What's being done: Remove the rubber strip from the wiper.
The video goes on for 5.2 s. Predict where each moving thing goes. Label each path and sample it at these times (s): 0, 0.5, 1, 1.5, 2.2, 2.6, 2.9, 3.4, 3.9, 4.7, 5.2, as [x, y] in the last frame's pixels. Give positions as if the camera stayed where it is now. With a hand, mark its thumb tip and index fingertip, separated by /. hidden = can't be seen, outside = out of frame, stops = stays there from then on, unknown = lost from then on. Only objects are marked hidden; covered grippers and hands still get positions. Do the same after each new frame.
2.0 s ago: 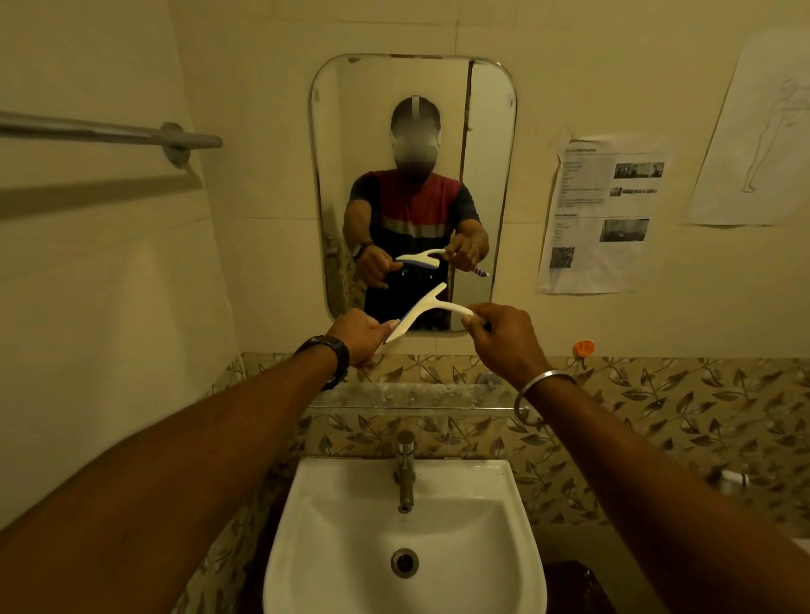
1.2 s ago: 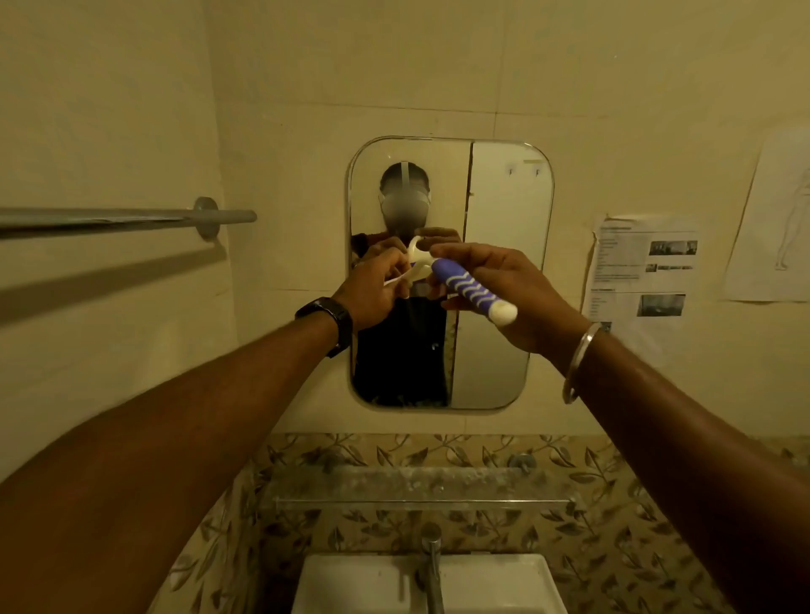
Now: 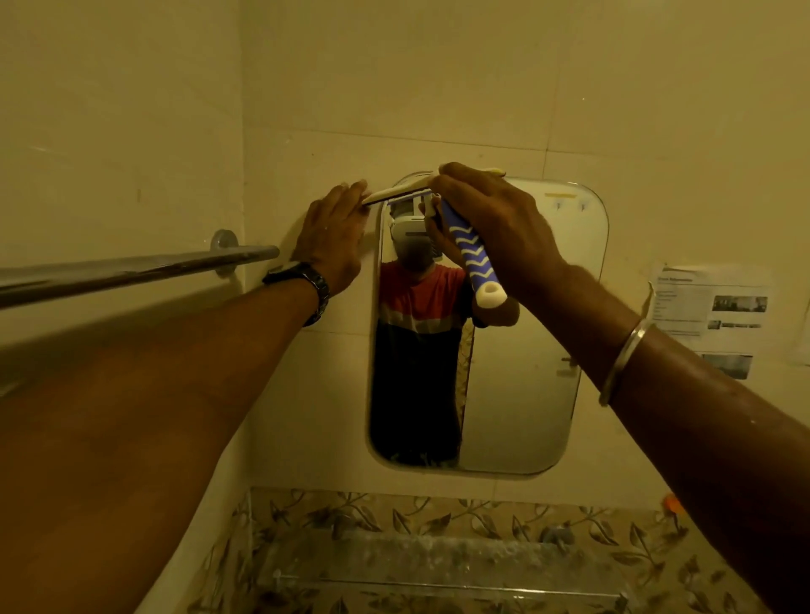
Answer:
white squeegee with blue striped handle: [449, 213] [441, 209] [448, 228] [441, 222] [442, 220] [455, 234] [466, 254] [492, 237] [510, 214] [541, 269] [584, 243]
left hand: [352, 230]/[363, 193] [381, 192]/[373, 188] [388, 204]/[379, 205] [378, 197]/[374, 199] [370, 226]/[372, 193] [386, 217]/[386, 196] [403, 194]/[405, 175] [421, 199]/[425, 174] [428, 215]/[435, 181] [471, 202]/[482, 173] [510, 213]/[514, 179]
right hand: [437, 224]/[439, 185] [430, 212]/[428, 178] [434, 232]/[433, 206] [436, 218]/[432, 193] [435, 215]/[431, 192] [446, 226]/[441, 208] [459, 252]/[455, 228] [479, 227]/[482, 210] [499, 207]/[504, 191] [525, 265]/[533, 250] [561, 238]/[579, 230]

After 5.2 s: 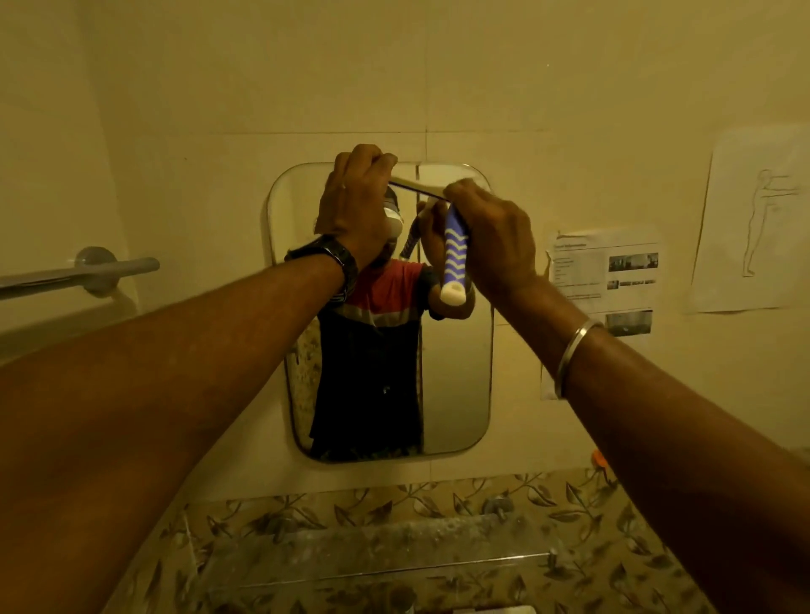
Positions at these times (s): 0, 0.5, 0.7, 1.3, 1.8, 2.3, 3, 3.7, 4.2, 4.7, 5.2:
white squeegee with blue striped handle: [456, 220] [485, 215] [463, 264] [471, 269] [469, 281] [445, 255] [402, 277] [365, 304] [343, 265] [319, 210] [304, 196]
left hand: [386, 199]/[386, 164] [384, 193]/[393, 162] [390, 198]/[395, 166] [399, 205]/[404, 169] [393, 210]/[394, 176] [363, 197]/[369, 170] [326, 202]/[333, 174] [303, 206]/[301, 176] [286, 204]/[283, 179] [335, 225]/[322, 175] [311, 197]/[313, 169]
right hand: [431, 218]/[450, 208] [465, 207]/[485, 204] [440, 261]/[457, 255] [451, 265]/[468, 259] [454, 270]/[466, 268] [424, 245]/[442, 239] [385, 279]/[395, 258] [355, 310]/[354, 285] [335, 268]/[331, 243] [311, 214]/[306, 191] [299, 216]/[305, 174]

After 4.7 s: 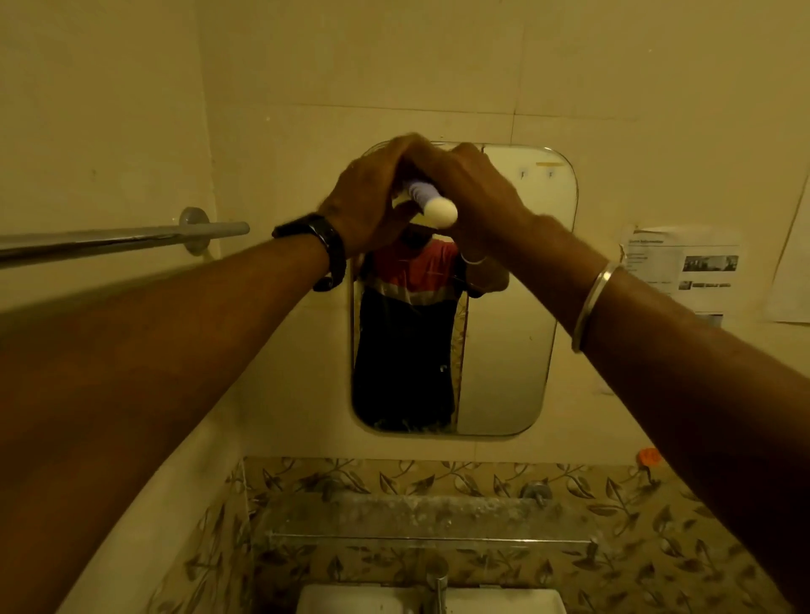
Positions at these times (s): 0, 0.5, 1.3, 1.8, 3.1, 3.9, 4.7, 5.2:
white squeegee with blue striped handle: [416, 186] [408, 171] [405, 231] [390, 215] [378, 231] [413, 287] [459, 320] [483, 334]
left hand: [432, 202]/[421, 152] [410, 173]/[414, 145] [423, 224]/[408, 198] [400, 195]/[382, 151] [387, 216]/[364, 178] [425, 277]/[401, 244] [464, 315]/[442, 278] [480, 335]/[473, 295]
right hand: [411, 190]/[407, 166] [407, 190]/[416, 149] [416, 270]/[401, 221] [397, 263]/[388, 204] [374, 275]/[360, 226] [412, 323]/[398, 285] [462, 351]/[448, 312] [488, 362]/[478, 325]

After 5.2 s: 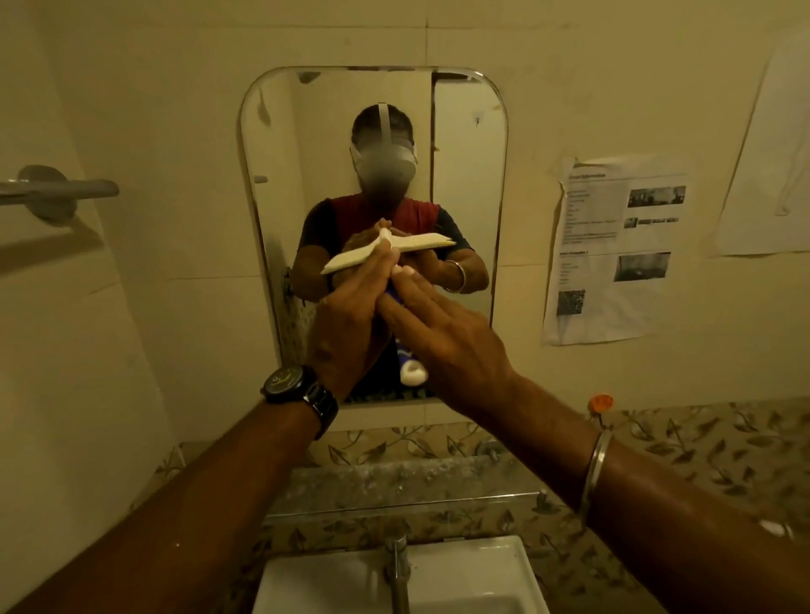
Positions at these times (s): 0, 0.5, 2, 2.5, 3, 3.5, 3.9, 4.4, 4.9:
white squeegee with blue striped handle: [396, 292] [415, 295] [481, 267] [457, 312] [418, 340] [394, 314] [362, 280] [332, 283] [327, 326]
left hand: [397, 294]/[384, 249] [430, 289]/[438, 248] [491, 264]/[510, 232] [448, 307]/[471, 273] [412, 342]/[429, 305] [393, 307]/[403, 272] [366, 278]/[353, 236] [335, 285]/[310, 239] [325, 325]/[306, 288]
right hand: [399, 324]/[387, 283] [410, 322]/[414, 279] [483, 291]/[495, 257] [450, 339]/[460, 305] [413, 371]/[418, 336] [393, 350]/[392, 309] [363, 319]/[355, 276] [336, 326]/[315, 282] [341, 371]/[311, 330]

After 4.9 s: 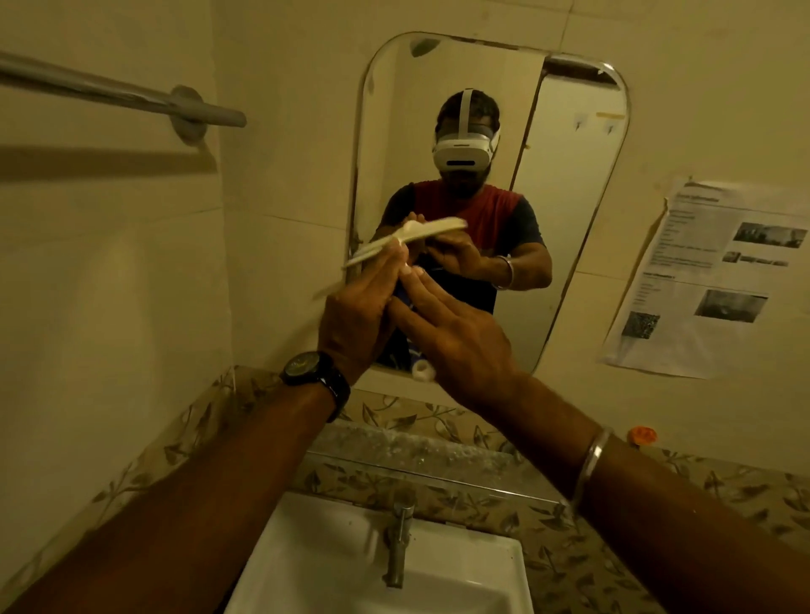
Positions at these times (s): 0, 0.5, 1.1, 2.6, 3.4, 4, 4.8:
white squeegee with blue striped handle: [405, 286] [397, 324] [400, 337] [491, 301] [498, 343] [520, 351] [471, 370]
left hand: [402, 286]/[394, 247] [398, 321]/[388, 286] [399, 333]/[387, 298] [493, 296]/[509, 263] [496, 337]/[520, 312] [518, 345]/[542, 329] [467, 366]/[488, 344]
right hand: [409, 331]/[392, 286] [412, 365]/[387, 324] [413, 380]/[391, 342] [478, 330]/[494, 299] [485, 369]/[499, 337] [504, 379]/[518, 349] [458, 397]/[470, 363]

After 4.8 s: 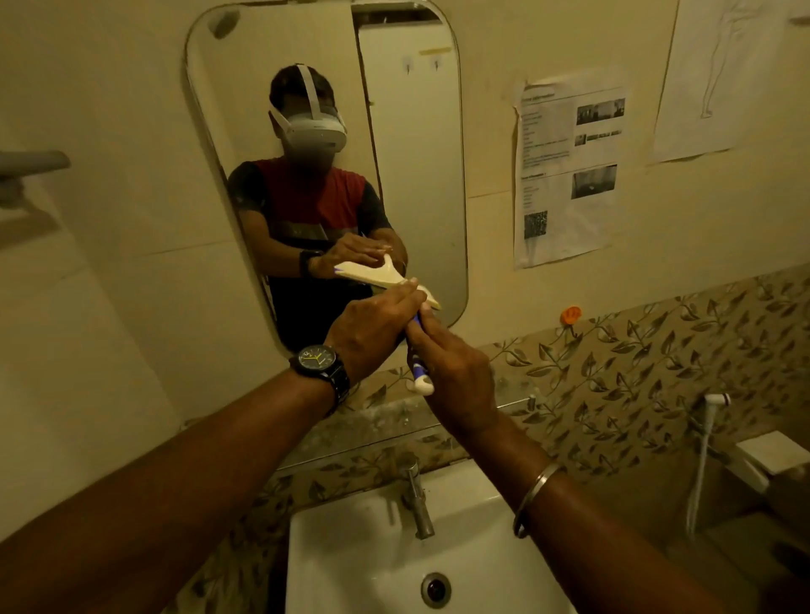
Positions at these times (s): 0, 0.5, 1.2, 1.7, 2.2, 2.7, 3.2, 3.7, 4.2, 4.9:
white squeegee with blue striped handle: [414, 320] [394, 333] [353, 321] [343, 350] [330, 351] [314, 360] [316, 364] [339, 349] [364, 329] [401, 353]
left hand: [408, 319]/[419, 291] [386, 332]/[393, 300] [347, 314]/[354, 286] [342, 347]/[332, 318] [330, 348]/[314, 320] [309, 354]/[288, 332] [310, 351]/[291, 339] [337, 343]/[312, 322] [360, 324]/[341, 296] [406, 342]/[402, 317]
right hand: [411, 348]/[410, 314] [394, 365]/[388, 327] [362, 357]/[343, 320] [359, 388]/[331, 353] [347, 387]/[316, 362] [335, 391]/[312, 376] [340, 390]/[317, 376] [367, 379]/[340, 363] [378, 363]/[356, 338] [410, 379]/[400, 354]

